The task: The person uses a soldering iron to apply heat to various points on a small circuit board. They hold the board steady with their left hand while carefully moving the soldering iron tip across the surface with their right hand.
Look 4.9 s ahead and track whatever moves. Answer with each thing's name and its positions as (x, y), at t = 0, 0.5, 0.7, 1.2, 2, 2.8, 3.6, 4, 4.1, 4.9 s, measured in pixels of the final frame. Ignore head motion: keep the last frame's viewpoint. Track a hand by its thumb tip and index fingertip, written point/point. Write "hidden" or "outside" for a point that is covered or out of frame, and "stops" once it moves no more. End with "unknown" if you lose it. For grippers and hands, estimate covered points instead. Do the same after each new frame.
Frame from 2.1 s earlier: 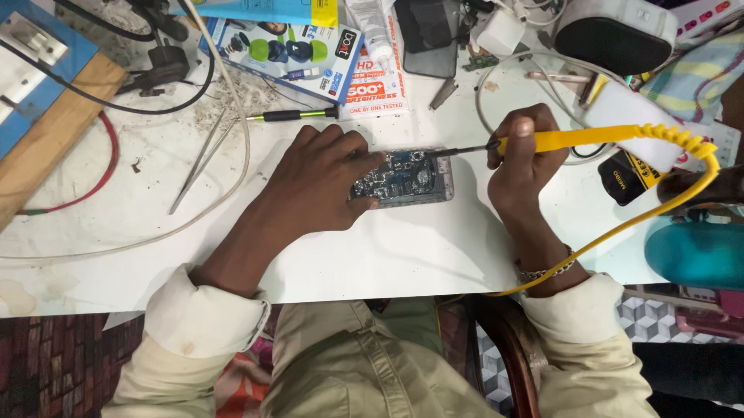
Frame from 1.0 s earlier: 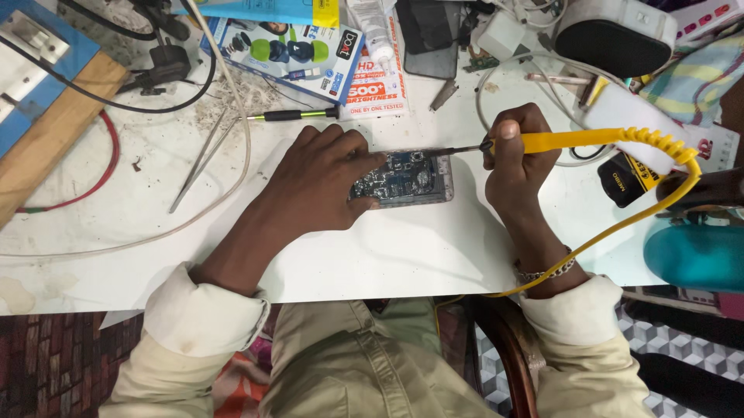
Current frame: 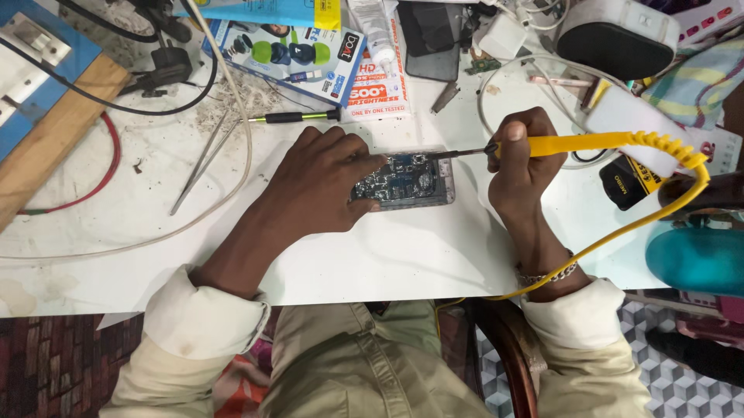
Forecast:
right hand: (519, 123)/(503, 139) (517, 122)/(501, 138) (515, 122)/(501, 138) (511, 124)/(500, 140) (510, 124)/(499, 139) stops

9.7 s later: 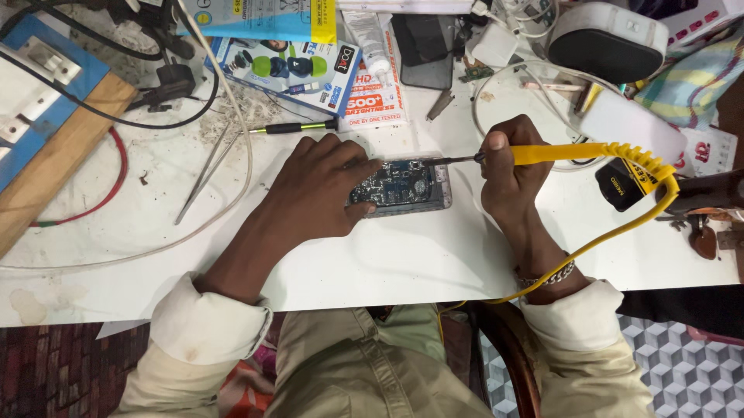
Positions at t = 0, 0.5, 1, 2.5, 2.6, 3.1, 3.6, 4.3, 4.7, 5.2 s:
left hand: (367, 214)/(377, 168) (368, 214)/(376, 167) (367, 213)/(377, 167) (389, 214)/(378, 163) (391, 198)/(370, 171) (384, 196)/(362, 189) (390, 211)/(383, 160) (377, 182)/(368, 174) (381, 185)/(373, 174) (359, 168)/(337, 196)

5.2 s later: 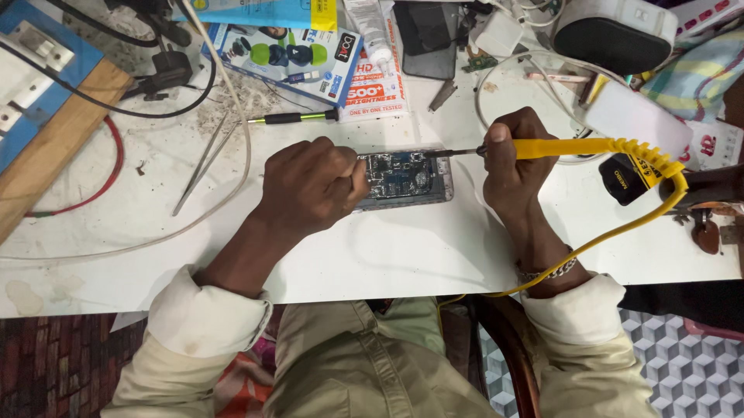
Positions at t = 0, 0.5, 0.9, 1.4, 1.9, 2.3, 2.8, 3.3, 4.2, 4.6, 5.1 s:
left hand: (360, 158)/(337, 187) (362, 162)/(333, 197) (377, 173)/(343, 191) (380, 175)/(353, 183) (377, 173)/(348, 189) (363, 165)/(334, 199) (387, 194)/(378, 148) (381, 209)/(378, 152) stops

